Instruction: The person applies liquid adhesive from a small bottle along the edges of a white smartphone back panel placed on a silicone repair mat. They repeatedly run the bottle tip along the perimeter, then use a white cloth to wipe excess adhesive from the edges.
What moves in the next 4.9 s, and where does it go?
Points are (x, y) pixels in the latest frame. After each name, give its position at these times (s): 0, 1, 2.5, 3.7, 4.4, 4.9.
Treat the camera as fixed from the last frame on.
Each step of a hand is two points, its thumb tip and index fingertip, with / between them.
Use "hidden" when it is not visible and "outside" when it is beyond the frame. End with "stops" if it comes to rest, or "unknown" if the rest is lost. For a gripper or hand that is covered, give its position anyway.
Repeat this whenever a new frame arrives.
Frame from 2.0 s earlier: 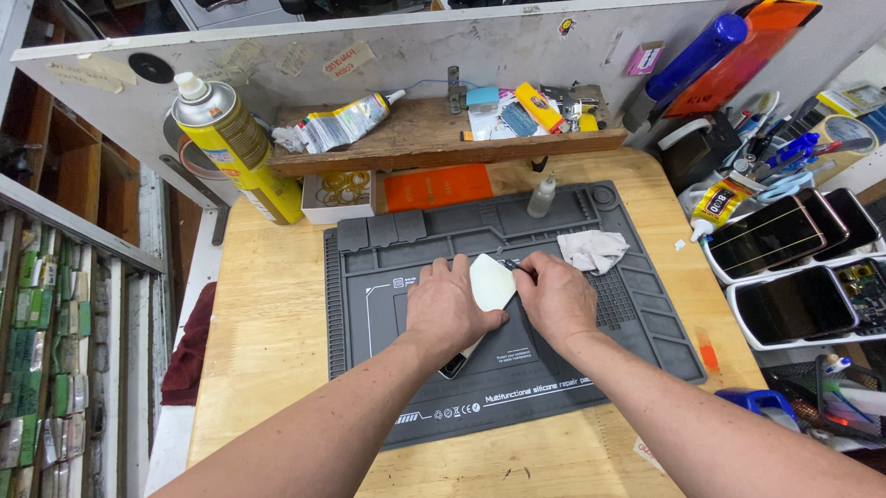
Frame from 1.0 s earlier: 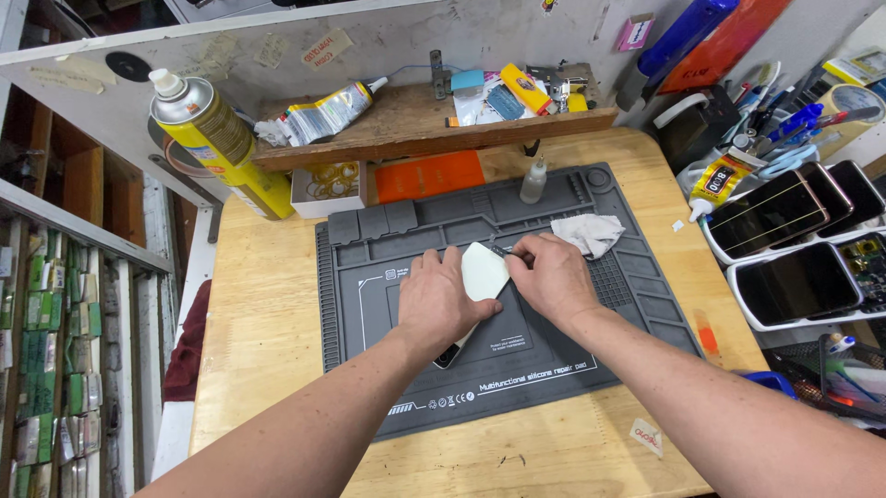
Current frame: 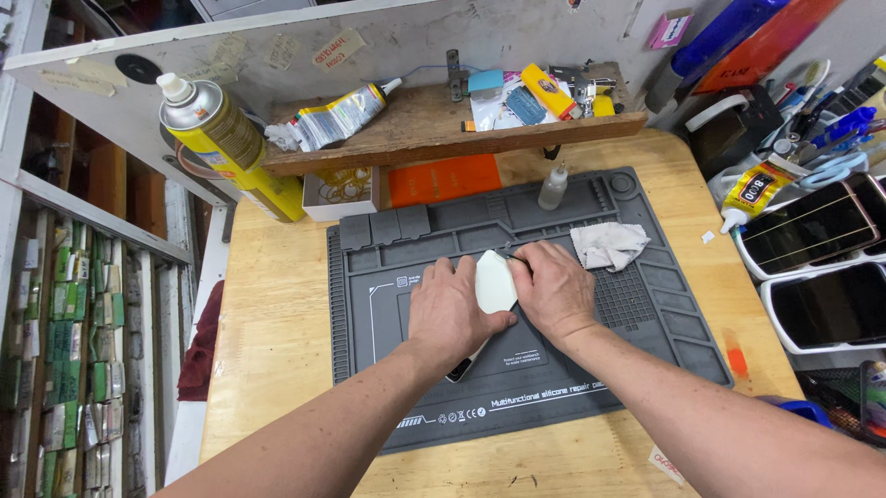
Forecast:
small clear dropper bottle: (554, 188) (567, 264) (556, 186) stops
right hand: (512, 262)/(519, 261) (559, 274)/(568, 244) (551, 193)/(568, 167) (519, 254)/(526, 251) stops

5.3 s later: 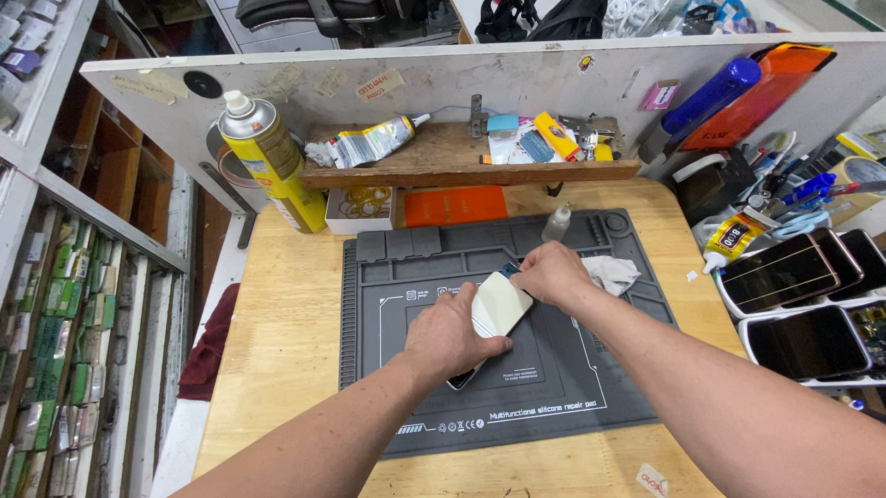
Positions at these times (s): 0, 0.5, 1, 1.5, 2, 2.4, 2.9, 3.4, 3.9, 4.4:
thin dark razor blade: (512, 270) (513, 269) (518, 278) (531, 281) hidden hidden hidden hidden hidden hidden
left hand: (509, 350)/(473, 299) (509, 350)/(472, 301) (500, 350)/(471, 295) (490, 347)/(465, 298) (500, 306)/(476, 276) (561, 310)/(550, 293) (524, 283)/(518, 293) (501, 266)/(496, 268) (554, 285)/(561, 295) (564, 304)/(563, 311)
right hand: (515, 281)/(526, 281) (516, 282)/(528, 282) (516, 291)/(530, 278) (528, 289)/(538, 277) (697, 383)/(706, 361) (675, 338)/(673, 329) (527, 292)/(524, 299) (510, 276)/(505, 264) (561, 276)/(558, 283) (571, 308)/(580, 316)

